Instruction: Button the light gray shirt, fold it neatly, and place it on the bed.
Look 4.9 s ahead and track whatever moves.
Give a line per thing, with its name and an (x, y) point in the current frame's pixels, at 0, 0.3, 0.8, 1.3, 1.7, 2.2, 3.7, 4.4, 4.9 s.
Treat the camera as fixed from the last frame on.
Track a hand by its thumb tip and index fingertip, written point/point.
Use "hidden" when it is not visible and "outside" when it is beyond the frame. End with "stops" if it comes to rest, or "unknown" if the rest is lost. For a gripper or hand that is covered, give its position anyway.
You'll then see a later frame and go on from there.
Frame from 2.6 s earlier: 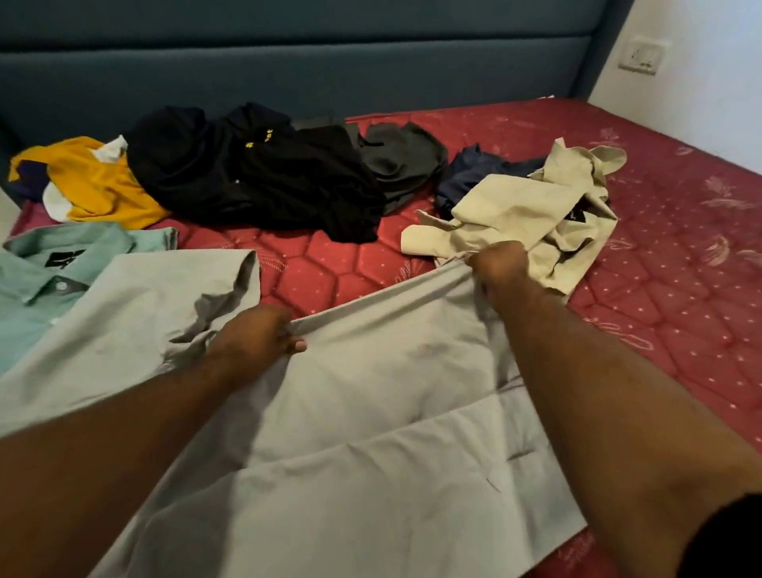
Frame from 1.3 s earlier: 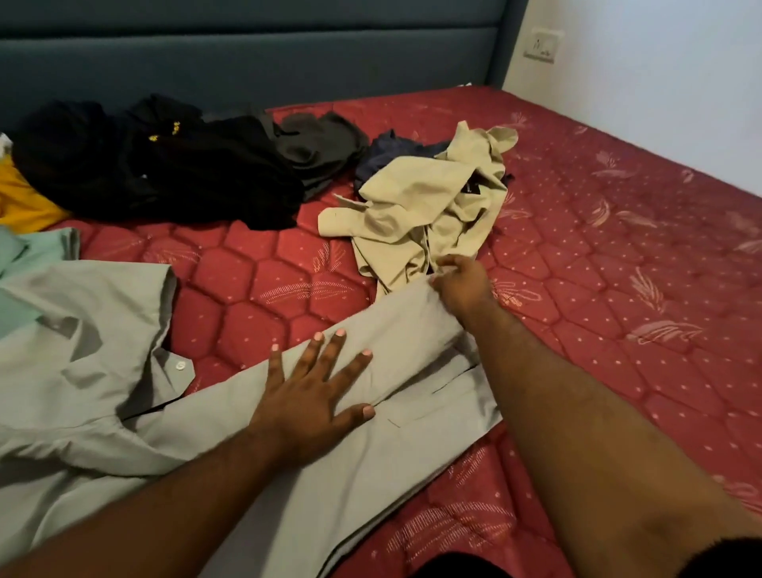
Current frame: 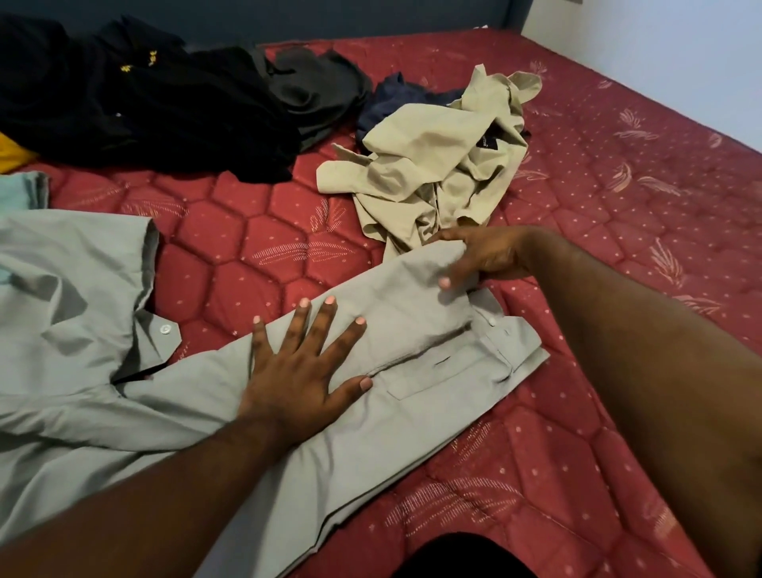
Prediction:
light gray button-up shirt: (220, 411) (217, 410) (190, 454) (75, 540) (55, 567) outside outside (156, 509) (172, 488)
left hand: (367, 373)/(359, 317) (367, 374)/(359, 320) (181, 406)/(181, 350) outside outside outside unknown
right hand: (444, 290)/(424, 251) (462, 219)/(457, 214) (302, 307)/(323, 285) (129, 429)/(113, 394) (47, 448)/(74, 403) (31, 495)/(22, 489) (38, 513)/(21, 450) (184, 434)/(210, 385) (238, 380)/(268, 342)

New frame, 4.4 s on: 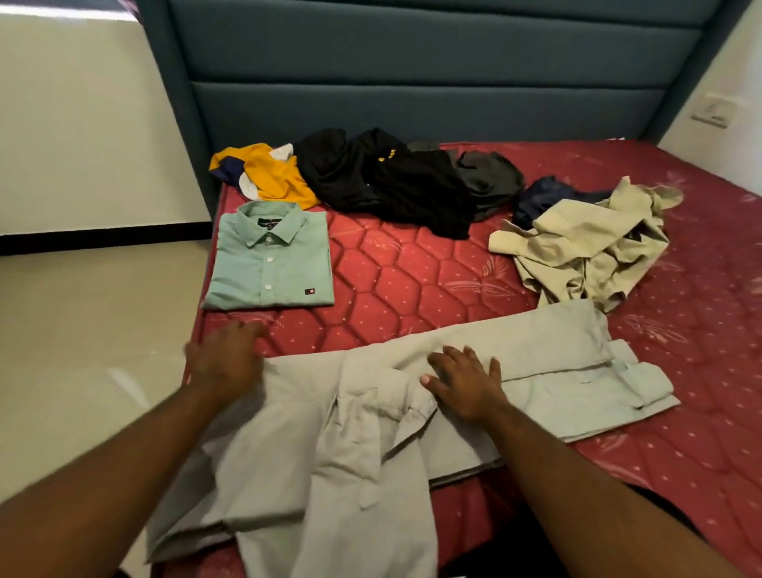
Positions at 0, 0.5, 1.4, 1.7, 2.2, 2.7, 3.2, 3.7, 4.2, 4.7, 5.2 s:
light gray button-up shirt: (405, 411) (418, 401) (412, 404) (416, 411) (429, 411) (448, 405) (426, 421) (395, 420) (397, 427) (420, 408) (413, 393)
left hand: (257, 356)/(268, 340) (354, 360)/(339, 348) (410, 440)/(396, 391) (405, 415)/(392, 374) (442, 387)/(436, 352) (454, 413)/(461, 369) (315, 398)/(310, 365) (225, 374)/(193, 365) (383, 403)/(373, 434) (451, 356)/(444, 331) (531, 355)/(518, 335)
right hand: (425, 374)/(430, 353) (459, 351)/(468, 337) (451, 402)/(440, 394) (455, 406)/(456, 404) (463, 364)/(459, 350) (502, 337)/(515, 308) (376, 407)/(376, 371) (460, 379)/(457, 343) (561, 342)/(555, 333) (603, 329)/(593, 333) (559, 334)/(572, 326)

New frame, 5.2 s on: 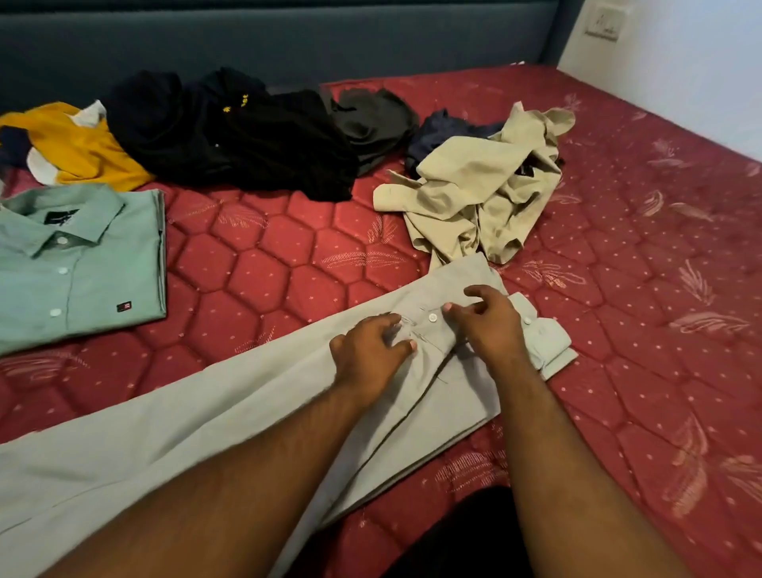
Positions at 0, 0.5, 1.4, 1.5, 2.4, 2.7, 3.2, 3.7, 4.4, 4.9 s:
light gray button-up shirt: (274, 417) (281, 418) (257, 429) (235, 436) (249, 448) (236, 458) (244, 452) (243, 455) (252, 451) (256, 441)
left hand: (414, 337)/(400, 315) (409, 344)/(410, 344) (412, 407)/(396, 349) (369, 448)/(346, 399) (64, 509)/(13, 463) (173, 450)/(187, 396) (326, 449)/(334, 403) (336, 479)/(341, 427) (337, 439)/(309, 375) (343, 390)/(304, 349)
right hand: (444, 306)/(460, 292) (419, 296)/(435, 299) (440, 265)/(463, 249) (370, 321)/(383, 296) (228, 537)/(234, 522) (219, 562)/(216, 534) (444, 355)/(446, 361) (455, 309)/(475, 320) (465, 312)/(480, 314) (471, 305)/(475, 313)

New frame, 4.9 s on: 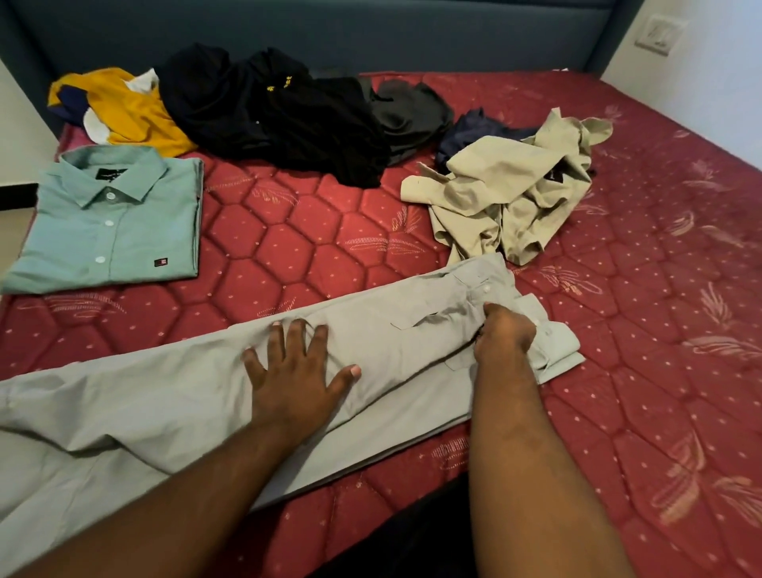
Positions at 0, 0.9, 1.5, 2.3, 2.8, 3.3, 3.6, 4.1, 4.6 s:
light gray button-up shirt: (268, 399) (284, 403) (259, 407) (280, 409) (275, 406) (265, 408) (269, 406) (298, 387) (309, 370)
left hand: (354, 362)/(321, 321) (241, 390)/(233, 341) (19, 365)/(1, 345) (64, 399)/(34, 409) (87, 405)/(65, 382) (332, 356)/(308, 316) (335, 362)/(310, 324) (483, 321)/(469, 288) (500, 335)/(478, 294)
right hand: (485, 299)/(488, 308) (367, 312)/(377, 286) (186, 486)/(189, 431) (231, 361)/(233, 345) (281, 317)/(288, 315) (365, 311)/(370, 289) (416, 307)/(415, 281) (522, 266)/(524, 278) (512, 325)/(515, 306)

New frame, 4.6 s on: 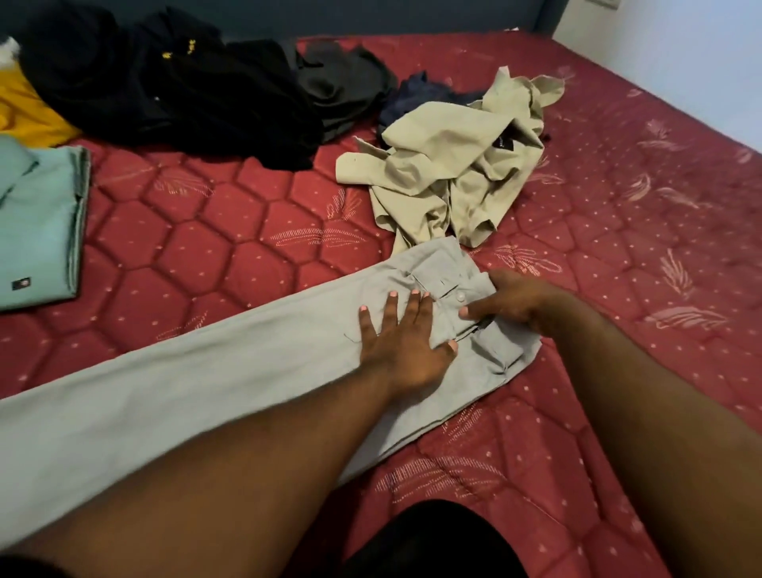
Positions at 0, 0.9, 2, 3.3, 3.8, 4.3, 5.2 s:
light gray button-up shirt: (226, 399) (207, 404) (156, 443) (170, 450) (188, 426) (145, 428) outside
left hand: (449, 332)/(424, 286) (439, 316)/(411, 269) (339, 265)/(329, 289) (370, 330)/(361, 288) (409, 374)/(400, 314) (407, 283)/(386, 317) outside
right hand: (463, 320)/(466, 296) (448, 360)/(433, 342) (398, 344)/(396, 310) (415, 372)/(417, 317) (432, 418)/(446, 394) (392, 401)/(382, 366) (169, 506)/(187, 484)

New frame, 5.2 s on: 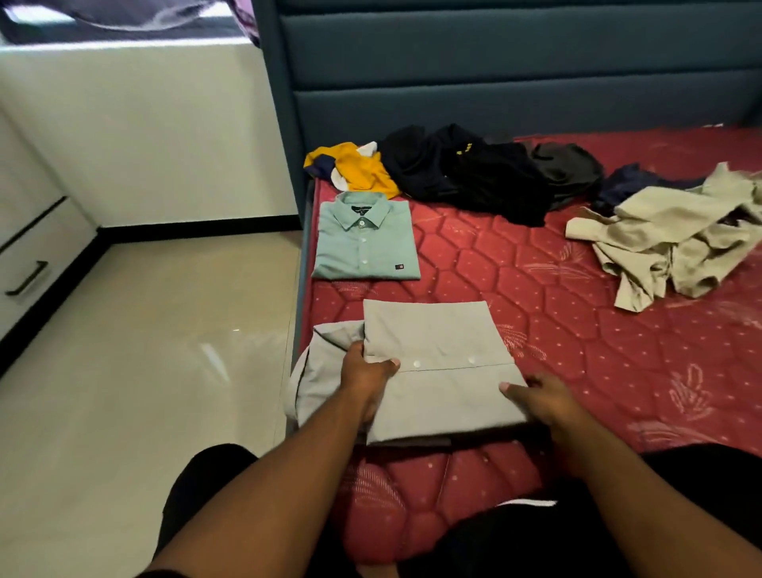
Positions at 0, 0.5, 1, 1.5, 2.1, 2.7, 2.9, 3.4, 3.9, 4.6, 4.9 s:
light gray button-up shirt: (429, 369) (510, 359) (453, 370) (455, 372) (465, 379) (459, 372) (462, 374) (464, 372) (469, 337) (418, 380) (417, 379)
left hand: (401, 365)/(386, 345) (480, 343)/(470, 318) (393, 364)/(391, 347) (386, 334)/(381, 333) (455, 345)/(429, 312) (440, 448)/(455, 408) (437, 446)/(454, 409) (420, 436)/(429, 421) (389, 320)/(369, 291) (363, 310)/(350, 312) (363, 321)/(358, 312)
right hand: (502, 390)/(505, 385) (575, 361)/(589, 348) (502, 379)/(518, 343) (533, 373)/(546, 362) (499, 339)/(519, 315) (488, 400)/(497, 356) (476, 431)/(485, 372) (457, 464)/(438, 393) (427, 323)/(425, 308) (470, 325)/(476, 329) (429, 291)/(425, 268)

